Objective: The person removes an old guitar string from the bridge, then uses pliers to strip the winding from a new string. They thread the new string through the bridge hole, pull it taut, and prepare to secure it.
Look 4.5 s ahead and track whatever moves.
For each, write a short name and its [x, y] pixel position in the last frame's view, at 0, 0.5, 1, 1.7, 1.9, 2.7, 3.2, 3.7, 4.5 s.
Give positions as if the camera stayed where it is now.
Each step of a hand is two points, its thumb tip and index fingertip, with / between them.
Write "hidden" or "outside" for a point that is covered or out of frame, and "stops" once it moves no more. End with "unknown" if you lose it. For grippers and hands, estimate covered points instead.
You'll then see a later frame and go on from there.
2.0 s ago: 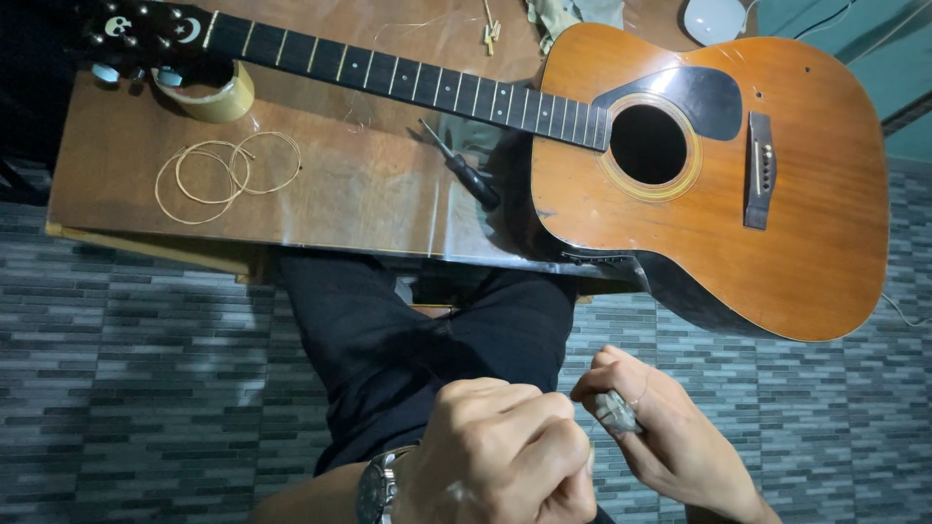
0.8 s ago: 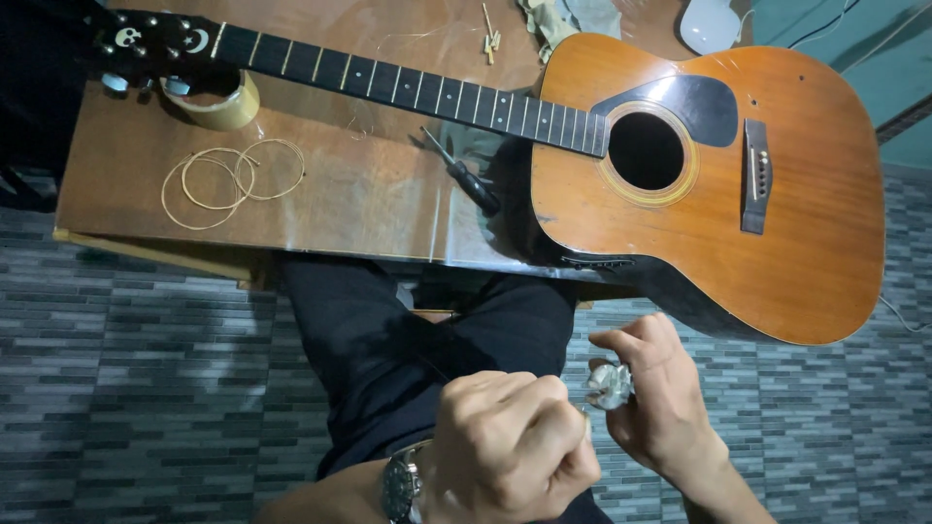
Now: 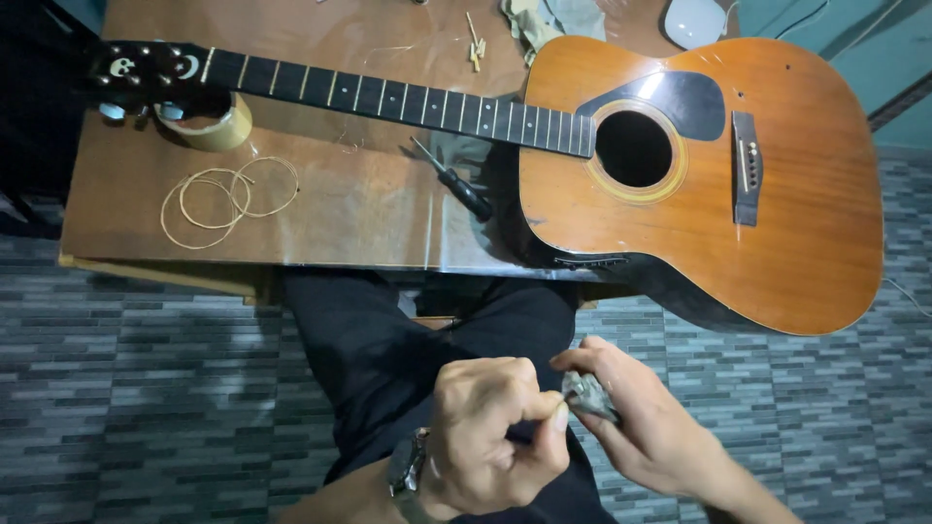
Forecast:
silver metal pliers: [594, 399] [591, 396] [580, 410] [604, 399] [608, 406] [609, 408] [608, 395] [625, 395] [605, 409]
thin silver guitar string: [566, 396] [564, 405] [555, 418] [555, 418] [556, 423] [555, 426] [551, 387] [563, 393] [574, 393]
left hand: [562, 409]/[550, 414] [562, 409]/[530, 423] [540, 412]/[513, 412] [550, 408]/[518, 415] [553, 410]/[520, 415] [553, 424]/[528, 427] [546, 392]/[518, 415] [548, 392]/[557, 393] [557, 404]/[567, 399]
right hand: [575, 401]/[556, 371] [581, 386]/[555, 361] [562, 401]/[539, 380] [602, 363]/[606, 329] [604, 367]/[611, 340] [604, 368]/[613, 343] [631, 354]/[651, 380] [645, 355]/[655, 352] [569, 415]/[563, 415]

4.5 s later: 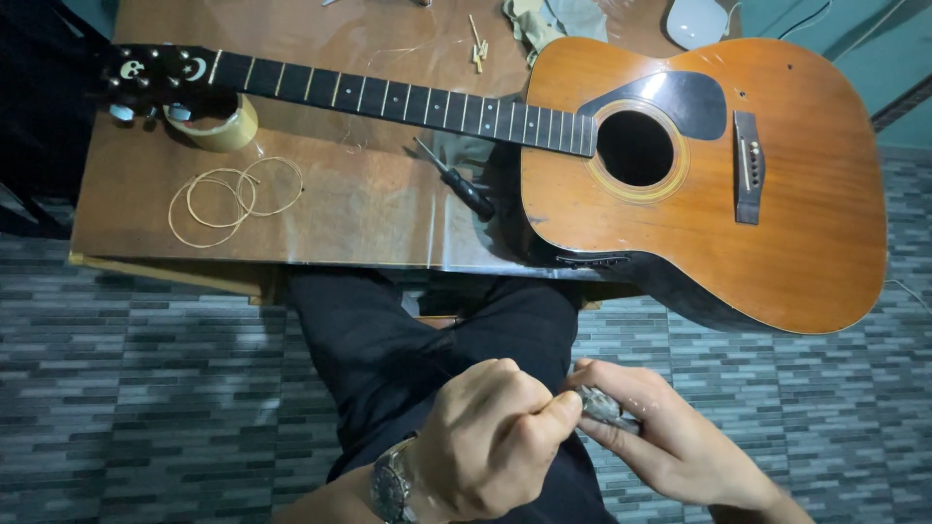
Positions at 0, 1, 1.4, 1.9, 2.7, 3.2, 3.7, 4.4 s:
silver metal pliers: [609, 412] [603, 399] [596, 376] [604, 339] [603, 322] [600, 301] [602, 294] [641, 285]
thin silver guitar string: [578, 396] [577, 366] [572, 367] [519, 307] [531, 318] [544, 355] [524, 303] [547, 315]
left hand: [560, 406]/[570, 401] [568, 391]/[568, 377] [558, 379]/[559, 367] [505, 328]/[503, 342] [509, 341]/[512, 356] [536, 385]/[530, 386] [488, 310]/[445, 357] [522, 339]/[463, 369]
right hand: [573, 418]/[567, 418] [575, 406]/[570, 411] [597, 353]/[600, 349] [580, 351]/[554, 326] [573, 332]/[572, 351] [578, 309]/[568, 331] [571, 292]/[557, 314] [604, 278]/[582, 301]

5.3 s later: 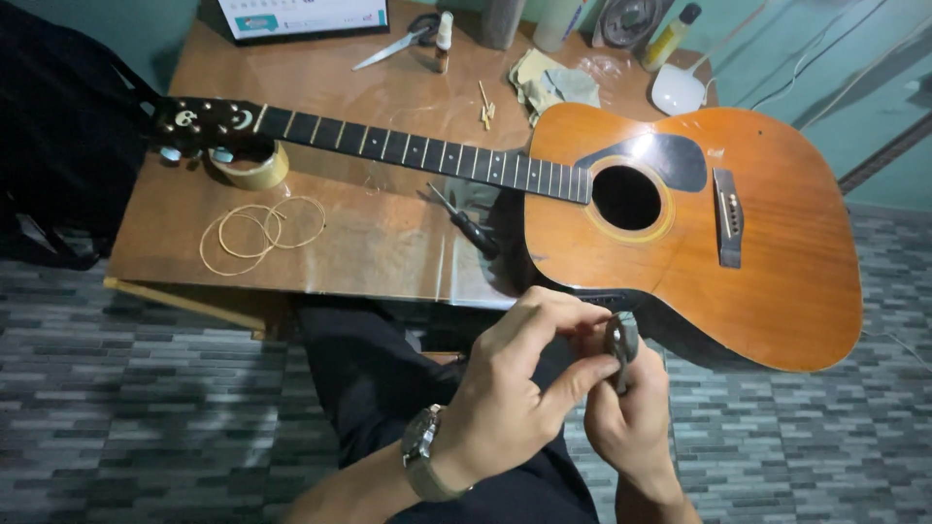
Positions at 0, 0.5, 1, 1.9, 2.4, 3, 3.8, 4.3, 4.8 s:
silver metal pliers: [623, 351] [632, 361] [631, 347] [643, 352] [644, 359] [654, 408] [580, 386] [557, 394] [417, 264]
thin silver guitar string: [609, 332] [603, 340] [599, 349] [596, 347] [600, 351] [587, 385] [538, 355] [511, 374] [287, 294]
left hand: [608, 355]/[606, 320] [592, 349]/[590, 345] [567, 341]/[575, 361] [567, 336]/[576, 355] [581, 353]/[568, 374] [572, 393]/[562, 397] [525, 358]/[532, 362] [500, 371]/[506, 372] [285, 309]/[293, 337]
right hand: [606, 362]/[577, 354] [603, 366]/[591, 388] [632, 330]/[632, 307] [662, 333]/[680, 301] [669, 332]/[681, 324] [635, 438]/[658, 477] [562, 363]/[544, 359] [513, 401]/[511, 399] [414, 275]/[434, 266]

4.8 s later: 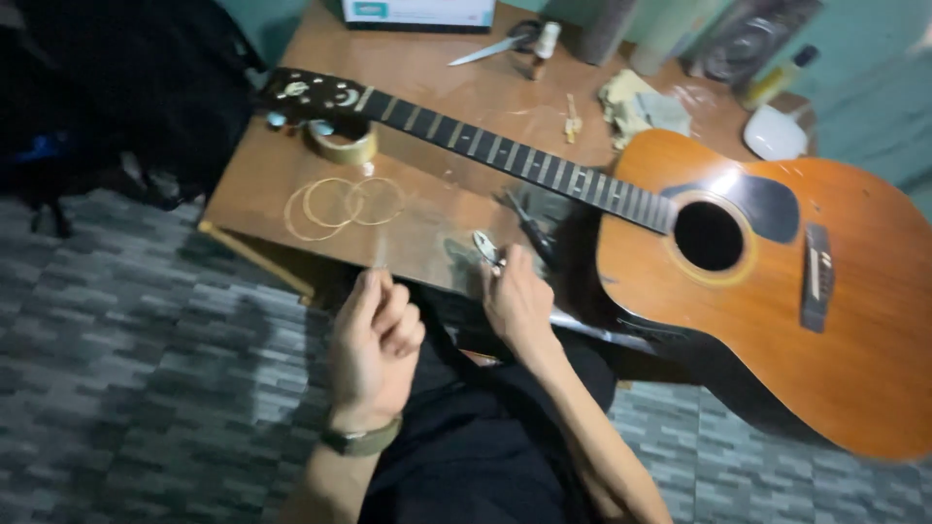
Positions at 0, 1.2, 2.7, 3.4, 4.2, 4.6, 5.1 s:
silver metal pliers: [491, 255] [476, 238] stops
thin silver guitar string: [382, 259] [502, 270] [487, 302] [526, 310] [536, 271] [531, 284] [503, 329]
left hand: [376, 273]/[381, 300] [447, 267]/[446, 281] [477, 293]/[483, 300] [507, 310]/[499, 324] [489, 261]/[502, 277] [486, 265]/[492, 288] [477, 265]/[480, 287]
right hand: [484, 266]/[503, 261] [541, 301]/[539, 300] [482, 340]/[482, 329] [548, 319]/[539, 329] [546, 325]/[565, 295] [504, 344]/[522, 304] [496, 338]/[497, 318]

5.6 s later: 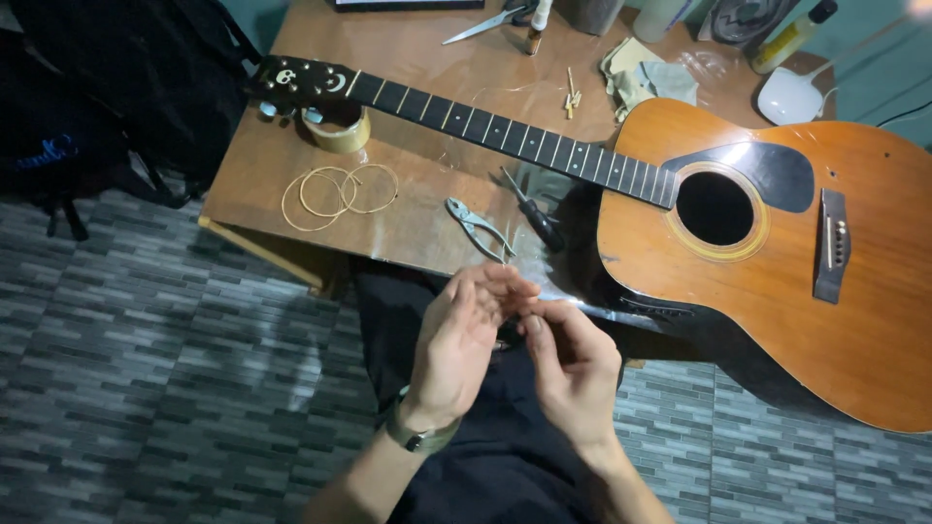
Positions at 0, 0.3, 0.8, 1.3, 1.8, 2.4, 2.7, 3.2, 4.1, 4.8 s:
thin silver guitar string: [513, 323] [522, 337] [533, 319] [539, 332] [527, 340] [538, 332] [532, 340] [544, 369] [536, 339] [543, 317]
left hand: [467, 284]/[511, 274] [519, 337]/[509, 311] [528, 319]/[530, 308] [535, 335]/[533, 329] [509, 310]/[523, 309] [530, 331]/[521, 345] [524, 319]/[524, 353] [529, 365]/[542, 369] [510, 281]/[517, 323] [522, 258]/[495, 299]
right hand: [533, 317]/[523, 315] [523, 335]/[514, 337] [528, 346]/[547, 325] [558, 326]/[541, 330] [563, 334]/[550, 332] [550, 338]/[546, 333] [553, 338]/[544, 337] [563, 360]/[560, 369] [562, 338]/[559, 312] [579, 298]/[569, 278]

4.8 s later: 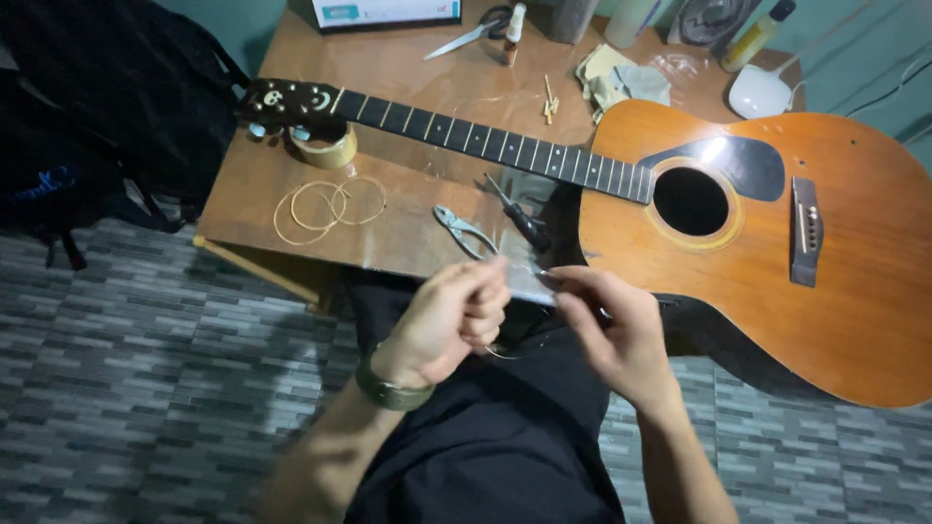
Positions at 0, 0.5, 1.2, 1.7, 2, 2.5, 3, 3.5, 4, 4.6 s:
thin silver guitar string: [524, 313] [547, 328] [542, 331] [542, 326] [536, 323] [542, 331] [548, 303] [550, 329] [546, 327] [530, 307]
left hand: [502, 258]/[477, 297] [552, 302]/[547, 339] [516, 280]/[490, 318] [545, 280]/[556, 306] [528, 265]/[510, 294] [525, 289]/[518, 321] [542, 285]/[541, 311] [542, 279]/[532, 316] [531, 289]/[509, 316] [488, 254]/[470, 291]
right hand: [558, 292]/[547, 274] [562, 363]/[547, 360] [575, 305]/[549, 326] [563, 293]/[552, 327] [573, 332]/[558, 285] [572, 313]/[560, 298] [546, 346]/[545, 357] [568, 290]/[563, 312] [587, 288]/[564, 300] [586, 313]/[576, 305]

